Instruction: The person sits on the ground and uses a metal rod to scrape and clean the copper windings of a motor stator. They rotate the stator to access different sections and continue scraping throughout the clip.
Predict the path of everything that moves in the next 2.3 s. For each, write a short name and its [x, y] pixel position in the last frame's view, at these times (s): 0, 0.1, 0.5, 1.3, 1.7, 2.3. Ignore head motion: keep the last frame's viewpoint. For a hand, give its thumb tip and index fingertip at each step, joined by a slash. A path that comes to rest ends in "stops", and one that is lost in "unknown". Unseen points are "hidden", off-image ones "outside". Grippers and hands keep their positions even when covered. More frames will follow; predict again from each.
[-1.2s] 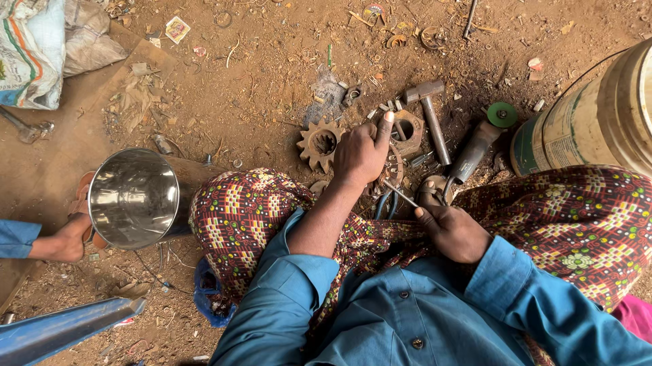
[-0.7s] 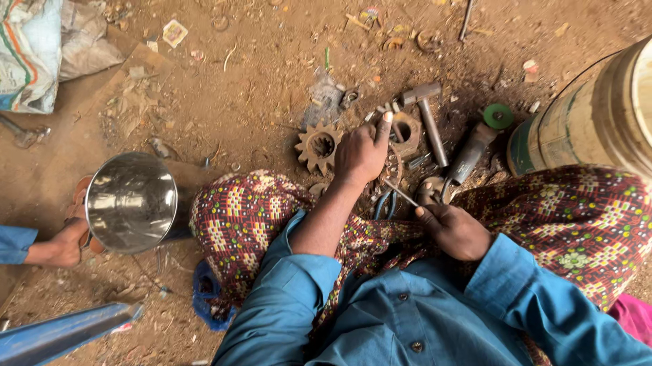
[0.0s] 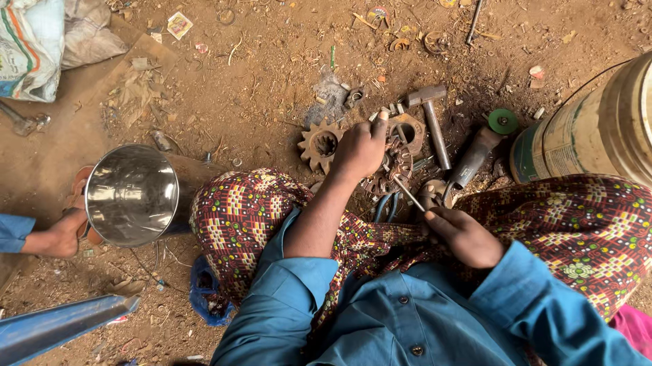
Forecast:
motor stator with copper windings: [392, 167] [394, 167] [396, 164] [354, 142] [354, 136] [363, 160]
flathead screwdriver (metal rod): [414, 199] [417, 204] [417, 197] [404, 212] [447, 114] [394, 119]
left hand: [383, 114]/[377, 141] [384, 113]/[378, 142] [387, 113]/[385, 136] [350, 90]/[339, 93] [306, 80]/[328, 95] [340, 105]/[339, 116]
right hand: [429, 215]/[425, 221] [433, 219]/[425, 236] [436, 212]/[435, 237] [433, 231]/[431, 222] [434, 160]/[427, 149] [388, 161]/[380, 155]

